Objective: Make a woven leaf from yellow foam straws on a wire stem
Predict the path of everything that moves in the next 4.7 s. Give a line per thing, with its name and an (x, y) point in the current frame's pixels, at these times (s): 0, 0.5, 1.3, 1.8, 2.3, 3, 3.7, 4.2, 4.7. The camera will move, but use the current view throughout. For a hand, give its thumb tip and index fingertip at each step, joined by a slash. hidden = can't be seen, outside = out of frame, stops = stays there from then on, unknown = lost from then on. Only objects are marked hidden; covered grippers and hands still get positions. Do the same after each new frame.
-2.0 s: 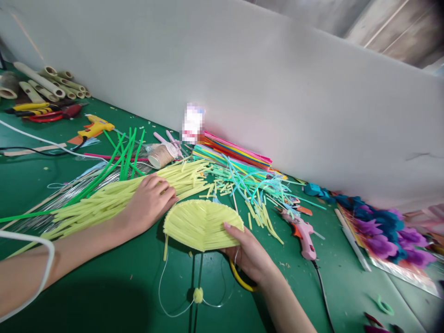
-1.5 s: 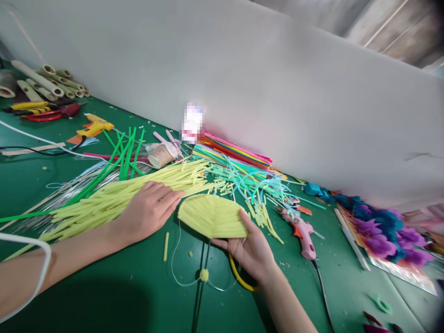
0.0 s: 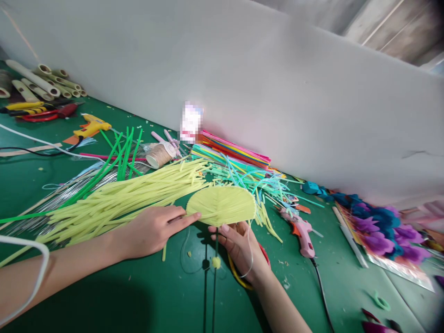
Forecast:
yellow woven leaf on wire stem: (221, 206) (224, 196) (223, 196) (221, 198) (208, 205) (189, 211) (190, 208) (190, 208) (194, 208)
single yellow fuzzy straw: (194, 216) (199, 220) (195, 233) (194, 219) (198, 231) (197, 230) (225, 220) (226, 234) (210, 237)
left hand: (168, 223)/(199, 215) (172, 224)/(197, 220) (176, 231)/(191, 229) (176, 222)/(190, 217) (185, 230)/(195, 228) (185, 234)/(198, 227) (182, 233)/(187, 232) (184, 234)/(187, 235) (186, 233)/(181, 238)
right hand: (222, 224)/(222, 207) (233, 221)/(237, 210) (234, 221)/(235, 213) (235, 220)/(231, 213) (211, 238)/(210, 221) (218, 229)/(210, 221) (282, 201)/(277, 194) (211, 236)/(207, 220) (199, 241)/(190, 235)

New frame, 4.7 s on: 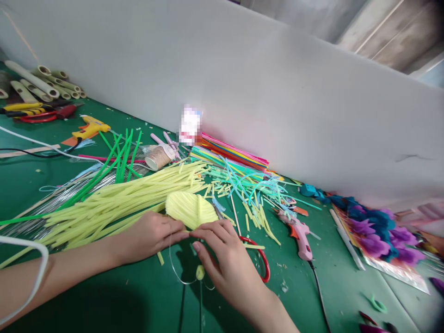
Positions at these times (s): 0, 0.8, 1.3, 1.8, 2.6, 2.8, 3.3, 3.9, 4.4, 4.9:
yellow woven leaf on wire stem: (193, 211) (196, 215) (199, 214) (199, 221) (210, 232) (210, 236) (215, 232) (216, 242) stops
single yellow fuzzy straw: (208, 240) (206, 253) (205, 255) (207, 262) (197, 285) (195, 290) (190, 280) (187, 280) (188, 272) (188, 274)
left hand: (185, 236)/(179, 240) (186, 228)/(175, 244) (182, 228)/(180, 238) (187, 229)/(176, 247) (179, 228)/(171, 245) (189, 234)/(173, 246) (190, 286)/(201, 262) (190, 262)/(190, 265) stops
right hand: (198, 243)/(189, 238) (207, 251)/(205, 259) (207, 256)/(202, 255) (200, 251)/(196, 252) (203, 256)/(194, 250) (202, 254)/(196, 250) (201, 246)/(196, 246) (261, 222)/(248, 228) (189, 305)/(205, 295) (182, 312)/(192, 308)

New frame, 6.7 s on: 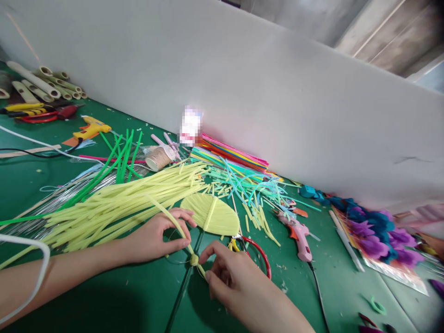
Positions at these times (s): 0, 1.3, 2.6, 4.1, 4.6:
single yellow fuzzy straw: (196, 261) (193, 264) (187, 261) (198, 279) (184, 287)
left hand: (189, 243)/(189, 244) (184, 213)/(189, 223) (185, 216)/(190, 212) (179, 215)/(192, 210) (190, 224)/(191, 224)
right hand: (211, 271)/(200, 265) (208, 303)/(195, 312) (190, 319)/(171, 303) (210, 224)/(199, 236) (209, 228)/(197, 241)

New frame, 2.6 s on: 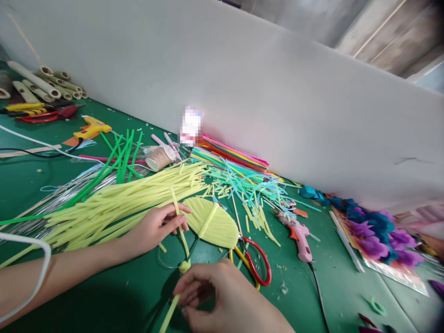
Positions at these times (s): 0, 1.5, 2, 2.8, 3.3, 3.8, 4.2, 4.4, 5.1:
single yellow fuzzy straw: (187, 261) (198, 279) (185, 287) (188, 290) stops
left hand: (186, 216)/(190, 212) (179, 215)/(193, 210) (191, 224)/(191, 225) (192, 237)/(194, 230) (192, 237)/(197, 225) stops
right hand: (190, 319)/(172, 304) (211, 224)/(199, 237) (210, 228)/(198, 241) (202, 239)/(195, 236) (200, 240)/(196, 234) (199, 240)/(193, 233) (201, 239)/(196, 228) (202, 240)/(194, 229) (201, 241)/(197, 237)

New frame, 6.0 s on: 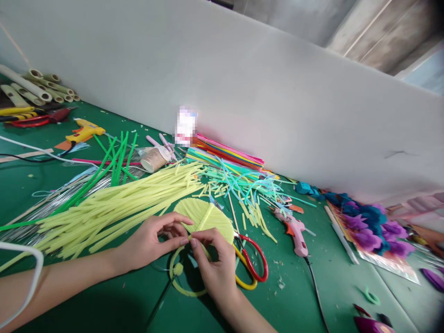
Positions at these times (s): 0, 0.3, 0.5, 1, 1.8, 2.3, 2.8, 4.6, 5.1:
single yellow fuzzy straw: (185, 292) (184, 293) (185, 294) (194, 285) (195, 255) (200, 254) (205, 261) (183, 269) (197, 261)
left hand: (188, 237)/(191, 225) (189, 239)/(192, 230) (191, 242)/(194, 236) (191, 251)/(191, 250) (189, 264)/(192, 259) (192, 261)/(188, 260) (195, 268)/(186, 262) unknown
right hand: (195, 240)/(192, 239) (193, 241)/(191, 241) (194, 242)/(191, 242) (211, 232)/(207, 233) (214, 255)/(209, 257) (218, 256)/(210, 260) (219, 260)/(212, 266) (183, 270)/(171, 260) (198, 262)/(191, 274)

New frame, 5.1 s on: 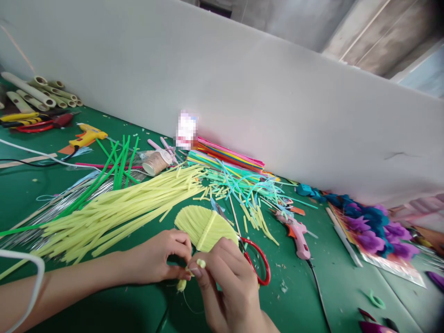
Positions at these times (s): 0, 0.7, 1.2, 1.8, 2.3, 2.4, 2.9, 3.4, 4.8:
single yellow fuzzy straw: (199, 265) (206, 268) (201, 263) (179, 255) (197, 273) (199, 271) (201, 272) (201, 273) (202, 266)
left hand: (193, 279)/(186, 274) (198, 286)/(183, 277) (195, 282)/(181, 274) (191, 279)/(182, 275) (183, 275)/(180, 274) (183, 274)/(181, 273) (193, 271)/(182, 281) (193, 271)/(186, 280) (189, 273)/(181, 281)
right hand: (201, 266)/(194, 277) (206, 268)/(195, 277) (201, 264)/(195, 277) (182, 269)/(179, 267) (190, 270)/(187, 274) (191, 269)/(187, 273) (194, 275)/(189, 277) (194, 276)/(189, 277) (190, 274)/(187, 277)

